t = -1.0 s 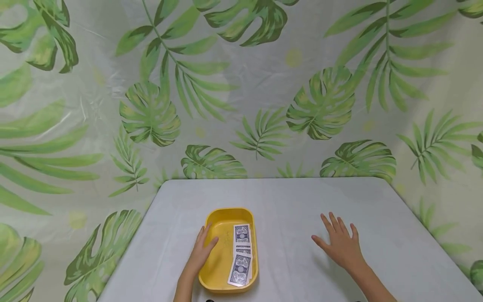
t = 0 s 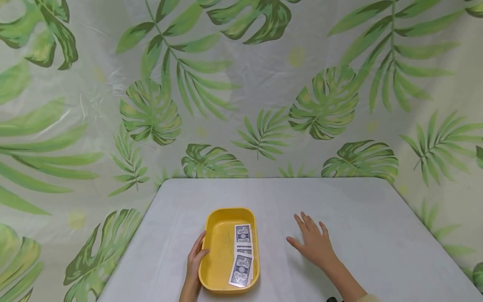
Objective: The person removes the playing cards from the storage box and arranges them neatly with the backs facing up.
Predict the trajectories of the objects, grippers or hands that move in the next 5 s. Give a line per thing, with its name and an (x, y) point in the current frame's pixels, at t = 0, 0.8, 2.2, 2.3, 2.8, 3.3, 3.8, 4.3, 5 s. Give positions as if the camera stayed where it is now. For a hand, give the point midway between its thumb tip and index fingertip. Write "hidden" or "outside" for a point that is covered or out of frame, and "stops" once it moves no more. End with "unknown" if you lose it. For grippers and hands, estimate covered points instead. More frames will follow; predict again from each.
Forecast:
blue-backed playing card: (241, 270) (241, 270) (238, 270) (238, 270) (238, 270) (239, 268) (238, 257) (263, 218) (270, 233)
right hand: (294, 225) (242, 250) (242, 268) (242, 268) (237, 266) (239, 271) (237, 257) (262, 219) (269, 232)

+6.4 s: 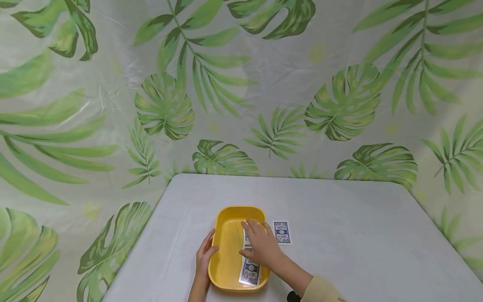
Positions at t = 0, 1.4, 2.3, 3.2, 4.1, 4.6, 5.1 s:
blue-backed playing card: (251, 269) (249, 268) (250, 268) (250, 268) (250, 267) (249, 263) (255, 241)
right hand: (245, 236) (246, 267) (250, 268) (247, 266) (250, 270) (245, 267) (250, 243)

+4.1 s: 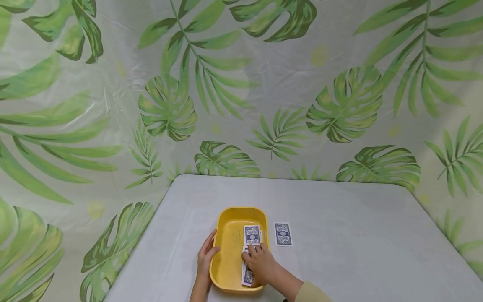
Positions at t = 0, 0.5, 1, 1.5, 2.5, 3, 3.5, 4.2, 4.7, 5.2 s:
blue-backed playing card: (251, 268) (250, 264) (256, 242) (276, 229) (305, 232) stops
right hand: (251, 270) (246, 268) (252, 244) (274, 228) (304, 230) (304, 235) (303, 236) (298, 232) (284, 227) (267, 227)

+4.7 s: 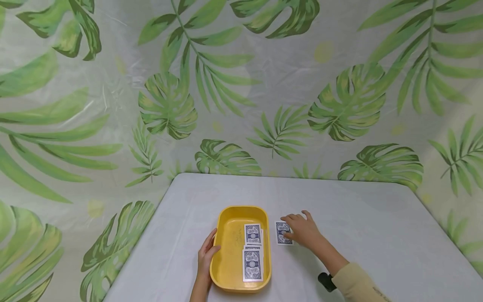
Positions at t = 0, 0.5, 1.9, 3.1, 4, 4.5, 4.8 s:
right hand: (285, 226) (268, 226) (248, 260) (252, 265) (252, 264) (253, 265) (249, 265)

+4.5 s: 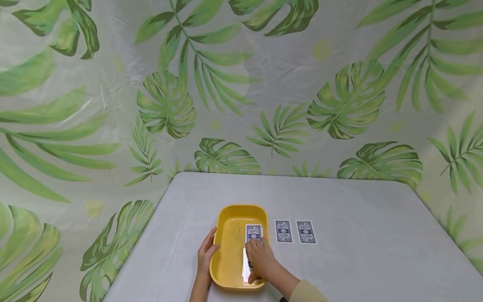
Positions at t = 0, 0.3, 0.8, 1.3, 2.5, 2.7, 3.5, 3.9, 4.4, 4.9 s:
blue-backed playing card: (252, 264) (252, 264) (252, 265) (251, 266) (266, 241) (275, 237) (320, 232) (331, 234) stops
right hand: (253, 263) (249, 264) (251, 267) (249, 268) (263, 241) (272, 238) (317, 232) (329, 234) stops

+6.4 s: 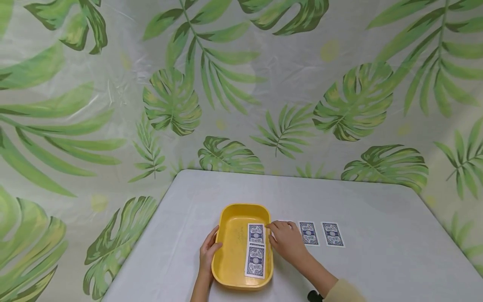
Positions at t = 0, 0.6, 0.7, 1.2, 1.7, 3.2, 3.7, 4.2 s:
right hand: (271, 230) (251, 243) (250, 246) (252, 257) (253, 261) stops

